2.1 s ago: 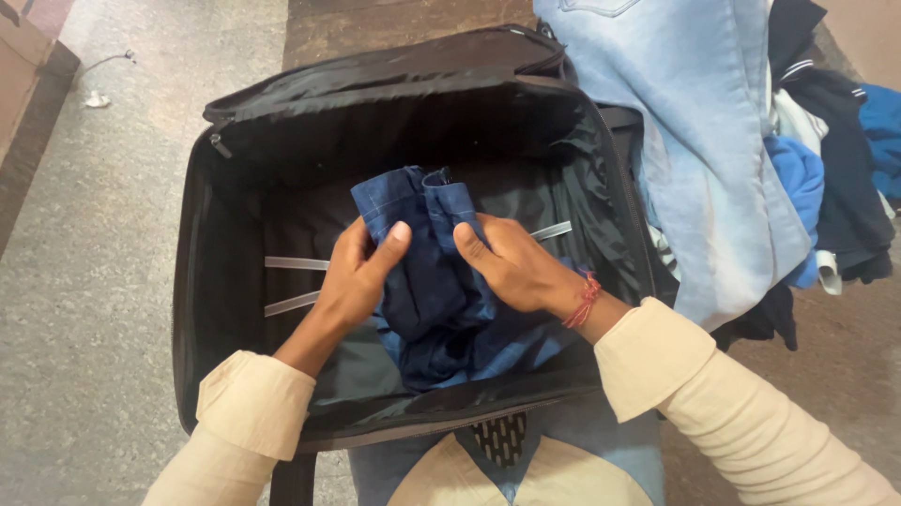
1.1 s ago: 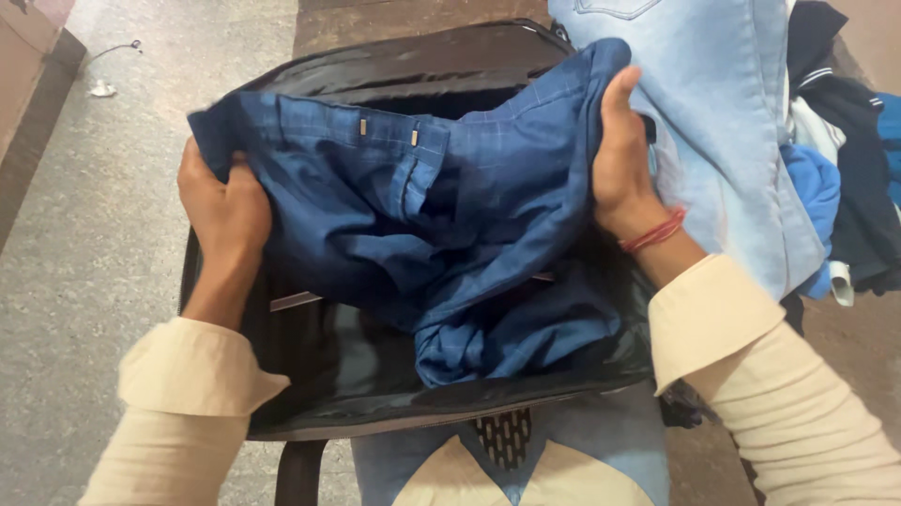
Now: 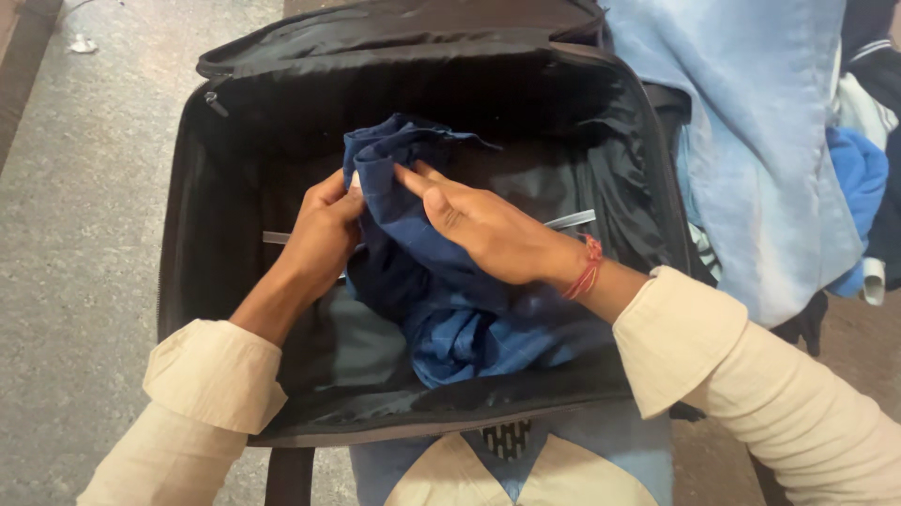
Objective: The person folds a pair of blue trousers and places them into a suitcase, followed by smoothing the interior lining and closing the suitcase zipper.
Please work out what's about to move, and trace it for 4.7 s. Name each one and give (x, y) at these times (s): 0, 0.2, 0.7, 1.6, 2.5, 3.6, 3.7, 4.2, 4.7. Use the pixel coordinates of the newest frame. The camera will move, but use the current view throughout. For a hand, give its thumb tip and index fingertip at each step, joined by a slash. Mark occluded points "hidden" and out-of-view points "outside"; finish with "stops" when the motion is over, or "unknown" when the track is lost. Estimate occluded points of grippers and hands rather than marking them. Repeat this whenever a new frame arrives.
dark blue trousers: (429, 267) (430, 270) (445, 279) (444, 279) (442, 278) (424, 225) (432, 234) (369, 236) (303, 193)
left hand: (362, 178)/(389, 172) (377, 188)/(399, 180) (397, 202)/(420, 201) (411, 218)/(429, 217) (406, 206)/(427, 203) (448, 244)/(440, 216) (426, 207)/(422, 195) (291, 96)/(291, 104) (130, 80)/(143, 95)
right hand: (429, 201)/(396, 169) (423, 227)/(411, 173) (411, 249)/(429, 186) (426, 232)/(441, 174) (427, 226)/(425, 177) (423, 244)/(412, 158) (423, 227)/(449, 125) (443, 323)/(381, 275) (498, 369)/(487, 334)

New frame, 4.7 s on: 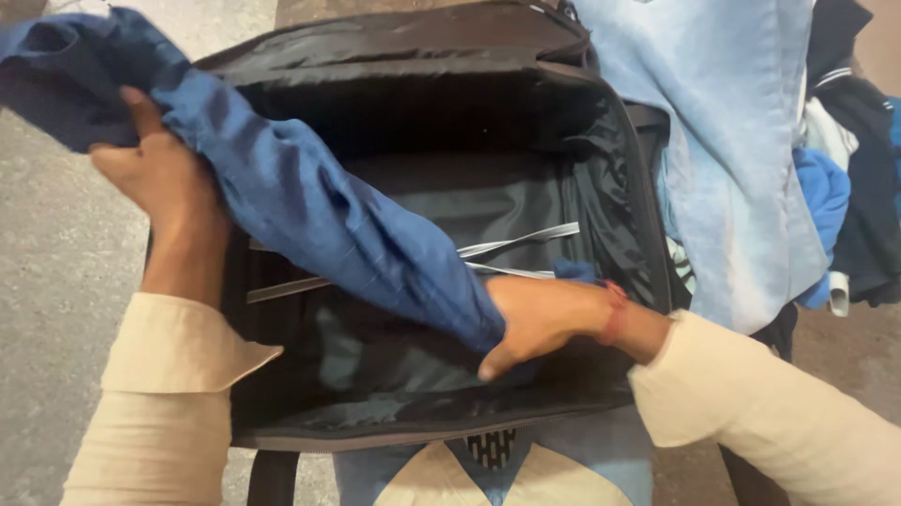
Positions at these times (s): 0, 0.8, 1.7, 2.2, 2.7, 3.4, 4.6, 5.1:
dark blue trousers: (303, 204) (520, 180) (608, 302) (760, 181) (738, 166) (720, 134) (729, 66) (729, 66)
left hand: (137, 90)/(149, 104) (255, 129)/(243, 135) (610, 124)/(585, 120) outside (707, 88)/(649, 13) (660, 89)/outside (516, 168)/(498, 98) (328, 142)/(309, 89)
right hand: (490, 382)/(479, 347) (754, 149)/(852, 130) (885, 328)/(861, 280) outside (745, 416)/(759, 388) (731, 18)/outside (580, 98)/(600, 35) (671, 52)/(642, 31)

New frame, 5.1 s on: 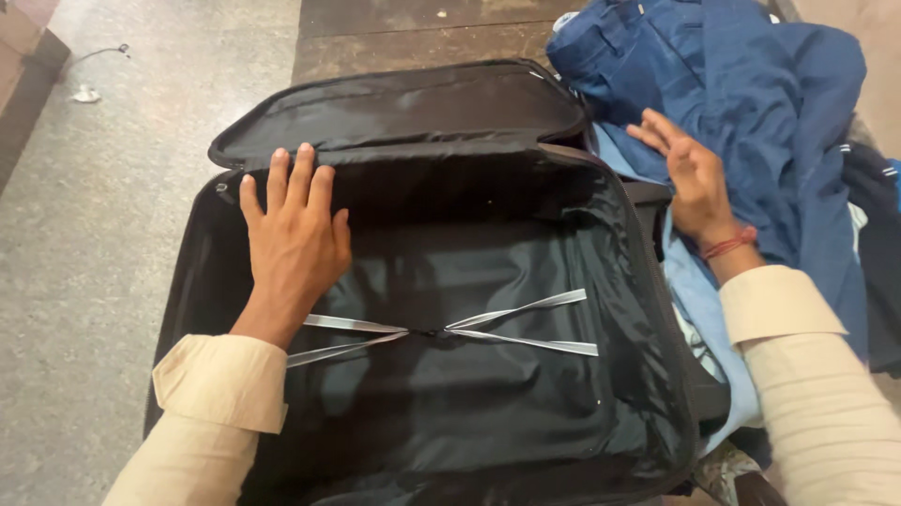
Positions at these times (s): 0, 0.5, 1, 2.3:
left hand: (341, 219)/(326, 171) (357, 230)/(317, 187) (410, 361)/(389, 302) (396, 405)/(411, 279)
right hand: (681, 145)/(650, 118) (645, 137)/(638, 127) (504, 307)/(497, 277) (519, 396)/(461, 280)

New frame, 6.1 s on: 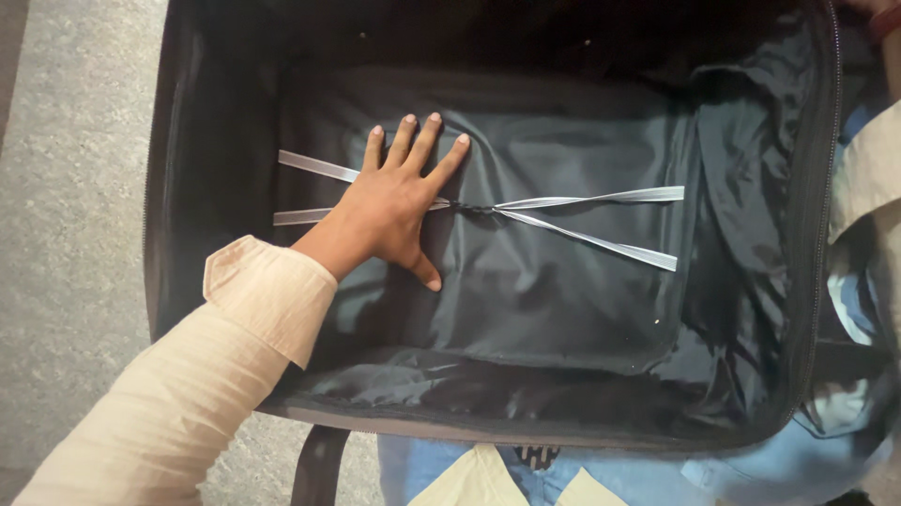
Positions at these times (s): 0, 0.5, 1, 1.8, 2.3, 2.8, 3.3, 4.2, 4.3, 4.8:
dark brown suitcase: (486, 211) (486, 211) (474, 206) (464, 172) (487, 107) (480, 130) (476, 152) (495, 164) (498, 156) (510, 166)
left hand: (425, 289)/(462, 137) (426, 290)/(462, 136) (420, 288)/(456, 134) outside outside outside outside (300, 41)/(269, 5) stops

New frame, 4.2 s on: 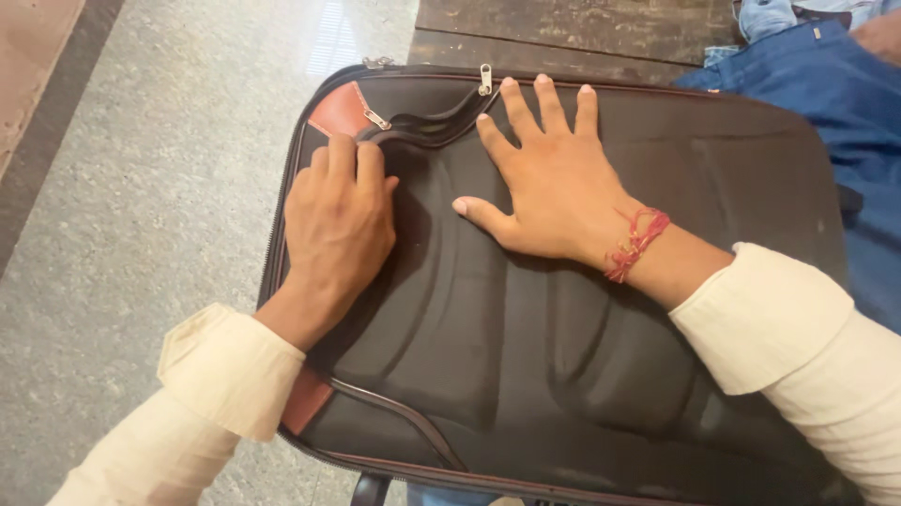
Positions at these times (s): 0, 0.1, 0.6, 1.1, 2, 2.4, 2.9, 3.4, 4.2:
dark brown suitcase: (549, 288) (553, 283) (563, 291) (564, 295) (562, 298) (559, 297) (552, 286) (555, 279) (570, 254)
left hand: (393, 183)/(375, 160) (391, 183)/(373, 162) (390, 180)/(370, 160) (386, 174)/(369, 156) (374, 169)/(361, 133) (368, 169)/(359, 138) (382, 144)/(363, 117) (403, 120)/(413, 108) (413, 106)/(405, 108)
right hand: (464, 208)/(487, 117) (463, 193)/(486, 109) (366, 126)/(391, 114) (381, 114)/(383, 102) (417, 108)/(440, 124) (428, 107)/(450, 120) (477, 179)/(462, 162) (469, 208)/(461, 161) (489, 56)/(497, 45)

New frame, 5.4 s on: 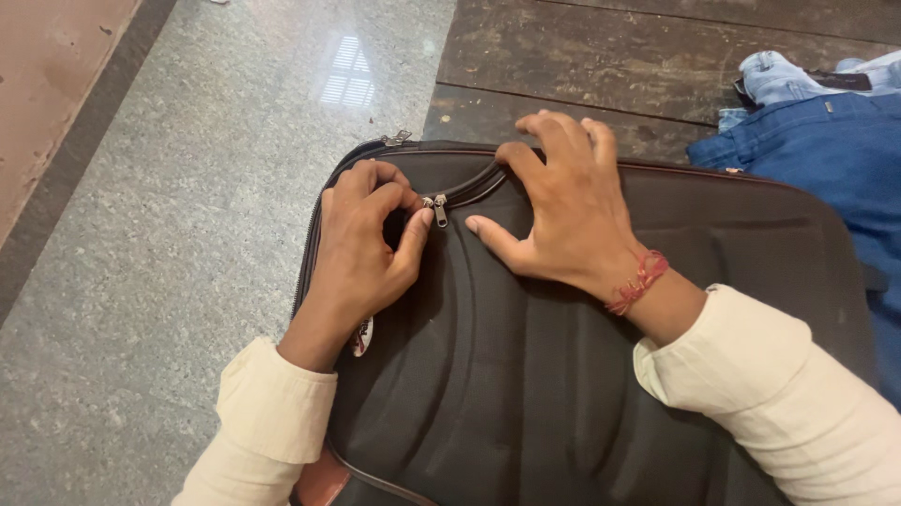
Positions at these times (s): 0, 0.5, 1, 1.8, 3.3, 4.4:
dark brown suitcase: (580, 344) (589, 341) (585, 348) (582, 352) (558, 335) (544, 329)
left hand: (426, 215)/(415, 211) (421, 178)/(414, 174) (379, 147)/(423, 141) (404, 114)/(411, 114) (335, 186)/(355, 175) (344, 236)/(356, 206)
right hand: (479, 223)/(507, 158) (487, 367)/(514, 355) outside (549, 155)/(551, 150) (441, 153)/(438, 142) (431, 159)/(419, 137)

